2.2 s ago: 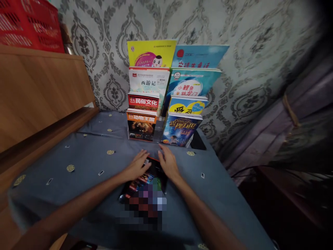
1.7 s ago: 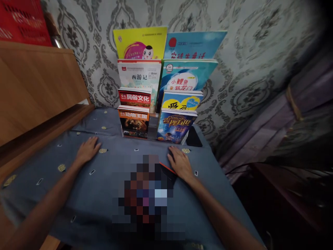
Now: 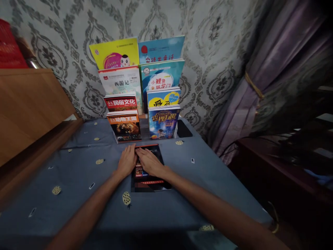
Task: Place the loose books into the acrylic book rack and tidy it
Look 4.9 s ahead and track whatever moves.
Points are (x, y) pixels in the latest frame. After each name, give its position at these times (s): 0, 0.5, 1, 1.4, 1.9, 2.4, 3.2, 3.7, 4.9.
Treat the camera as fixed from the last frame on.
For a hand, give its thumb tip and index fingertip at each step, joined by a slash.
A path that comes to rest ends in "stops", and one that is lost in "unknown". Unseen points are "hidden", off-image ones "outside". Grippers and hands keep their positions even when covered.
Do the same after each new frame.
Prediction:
red and black book titled 名胜典故: (149, 167) (150, 168) (148, 169) (147, 167) (148, 167) (150, 168) (151, 168) (149, 167) (151, 151)
left hand: (134, 154)/(136, 145) (136, 153)/(138, 149) (149, 158)/(153, 153) (154, 171)/(165, 171) (156, 183)/(172, 189) (130, 150)/(137, 143) (131, 151)/(137, 145) (134, 153)/(139, 149) (134, 164)/(138, 161)
right hand: (140, 160)/(134, 152) (159, 152)/(154, 148) (161, 149)/(154, 146) (159, 151)/(154, 147) (158, 151)/(153, 147) (148, 156)/(145, 153) (137, 194)/(128, 188) (159, 194)/(153, 179) (161, 158)/(157, 155)

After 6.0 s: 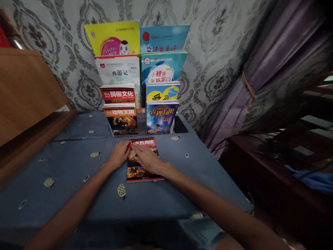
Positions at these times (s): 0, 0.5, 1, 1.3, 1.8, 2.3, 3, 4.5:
left hand: (129, 147)/(132, 143) (130, 147)/(131, 142) (132, 147)/(137, 144) (146, 148)/(150, 143) (155, 168)/(165, 164) (158, 182)/(170, 179) (134, 151)/(135, 144) (133, 151)/(135, 145)
right hand: (135, 157)/(132, 149) (148, 147)/(143, 140) (153, 139)/(149, 134) (153, 139)/(148, 135) (152, 141)/(148, 136) (153, 142)/(148, 137) (151, 147)/(146, 142) (151, 146)/(148, 140)

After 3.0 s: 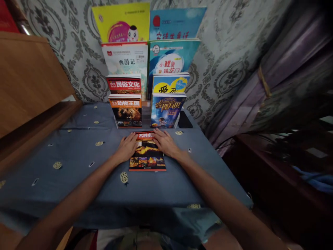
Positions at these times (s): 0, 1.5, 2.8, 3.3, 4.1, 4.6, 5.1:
red and black book titled 名胜典故: (147, 151) (147, 151) (129, 154) (129, 153) (129, 152) (126, 154) (125, 155)
left hand: (137, 143)/(139, 135) (136, 143)/(139, 136) (140, 144)/(144, 139) (142, 149)/(148, 145) (137, 153)/(142, 146) (116, 152)/(118, 144) (115, 151)/(118, 144)
right hand: (154, 139)/(149, 135) (154, 139)/(151, 133) (150, 150)/(145, 143) (153, 145)/(148, 133) (149, 151)/(144, 143) (142, 150)/(138, 146) (134, 146)/(136, 136)

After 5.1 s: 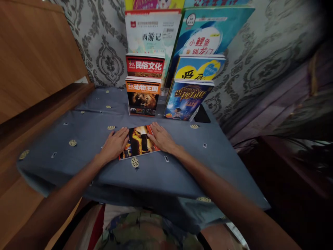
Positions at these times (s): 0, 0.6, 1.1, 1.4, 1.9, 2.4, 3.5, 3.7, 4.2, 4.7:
red and black book titled 名胜典故: (137, 142) (140, 142) (140, 142) (142, 143) (145, 140) (145, 140) (141, 137) stops
left hand: (128, 137)/(130, 130) (127, 137)/(130, 130) (127, 137)/(130, 130) (130, 143)/(129, 141) (141, 146)/(144, 143) (152, 130)/(154, 126) (154, 153)/(146, 154) (155, 146)/(153, 140) (157, 139)/(153, 141) (156, 139)/(152, 141)
right hand: (147, 134)/(148, 125) (113, 174)/(121, 151) (144, 171)/(149, 152) (149, 154)/(155, 140) (158, 141)/(156, 129) (164, 131)/(158, 126) (165, 130)/(159, 126) (166, 130)/(160, 125) (170, 126)/(165, 122) (174, 124)/(168, 119)

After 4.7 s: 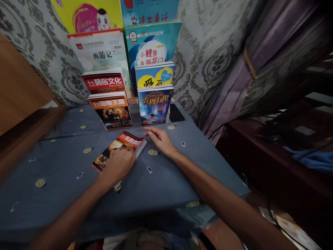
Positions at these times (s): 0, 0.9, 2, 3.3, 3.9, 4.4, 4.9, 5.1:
red and black book titled 名胜典故: (120, 152) (121, 156) (121, 156) (124, 156) (121, 157) (119, 158) (121, 145) (114, 139)
left hand: (133, 152)/(131, 155) (132, 174)/(135, 160) (129, 170)/(134, 165) (120, 141)/(121, 135) (115, 143)/(114, 136) (109, 137)/(111, 141) (94, 123)/(111, 129) (84, 128)/(102, 136)
right hand: (147, 132)/(142, 129) (131, 144)/(128, 136) (133, 162)/(128, 145) (121, 151)/(125, 136) (126, 174)/(128, 153) (129, 173)/(129, 150) (137, 141)/(134, 132) (134, 138)/(135, 135)

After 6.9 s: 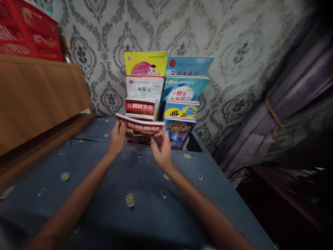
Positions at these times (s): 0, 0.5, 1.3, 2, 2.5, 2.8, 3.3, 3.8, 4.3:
left hand: (123, 123)/(130, 126) (126, 117)/(130, 122) (127, 120)/(129, 127) (130, 123)/(131, 112) (129, 123)/(132, 114) (129, 123)/(133, 115) (128, 122)/(131, 114) (127, 122)/(128, 116) (127, 123)/(126, 114)
right hand: (151, 141)/(154, 139) (151, 131)/(152, 131) unknown

